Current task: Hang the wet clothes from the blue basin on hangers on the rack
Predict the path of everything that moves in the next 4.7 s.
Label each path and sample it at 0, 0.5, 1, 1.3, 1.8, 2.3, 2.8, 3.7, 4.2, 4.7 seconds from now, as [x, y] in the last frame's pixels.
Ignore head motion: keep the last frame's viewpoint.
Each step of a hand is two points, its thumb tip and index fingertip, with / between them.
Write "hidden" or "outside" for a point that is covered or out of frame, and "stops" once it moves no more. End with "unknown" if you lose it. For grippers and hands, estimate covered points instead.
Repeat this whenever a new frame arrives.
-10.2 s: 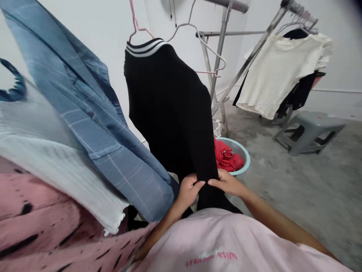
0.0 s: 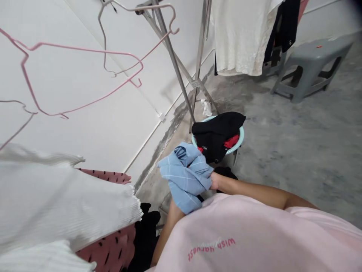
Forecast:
blue plaid shirt: [186, 175] [184, 183] [189, 127] [212, 129] [212, 130] [213, 131] [210, 137] stops
white ribbed top with blue collar: [59, 200] [59, 200] [59, 200] [59, 200] [59, 200] [59, 200] [59, 200] [59, 200] [59, 200] [17, 237]
right hand: [193, 169]/[187, 173] [199, 186]/[190, 182] [206, 127]/[205, 119] [217, 136]/[217, 127] [217, 140]/[216, 135] [218, 146]/[219, 135] [215, 176]/[211, 172] [202, 151]/[203, 150] unknown

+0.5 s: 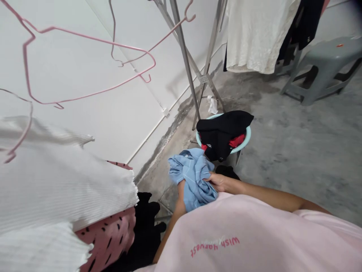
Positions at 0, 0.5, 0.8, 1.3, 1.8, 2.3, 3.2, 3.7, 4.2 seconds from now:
blue plaid shirt: [192, 178] [200, 121] [219, 126] [219, 128] [219, 129] [218, 134] stops
white ribbed top with blue collar: [59, 185] [59, 185] [59, 185] [59, 185] [59, 185] [59, 185] [59, 185] [59, 185] [27, 218]
right hand: [202, 182]/[193, 178] [215, 123]/[213, 115] [222, 134]/[223, 125] [221, 138]/[221, 133] [222, 144]/[224, 133] [217, 174]/[214, 170] [206, 148]/[207, 147] unknown

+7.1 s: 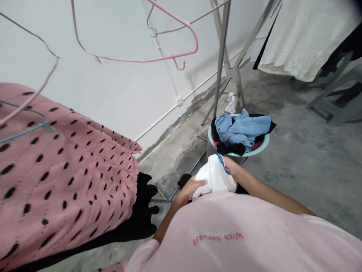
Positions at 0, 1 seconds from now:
white ribbed top with blue collar: [215, 178] [235, 127]
left hand: [204, 182]/[205, 176] [184, 177]/[185, 175]

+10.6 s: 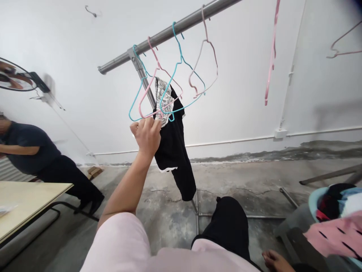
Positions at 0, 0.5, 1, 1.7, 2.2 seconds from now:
black top with white lace collar: [171, 140] [174, 144] [174, 141] [171, 137] [162, 142]
left hand: [158, 121]/[162, 125] [145, 120]/[145, 114] [130, 115]/[128, 117] [127, 124]/[119, 119] [106, 116]/[101, 112]

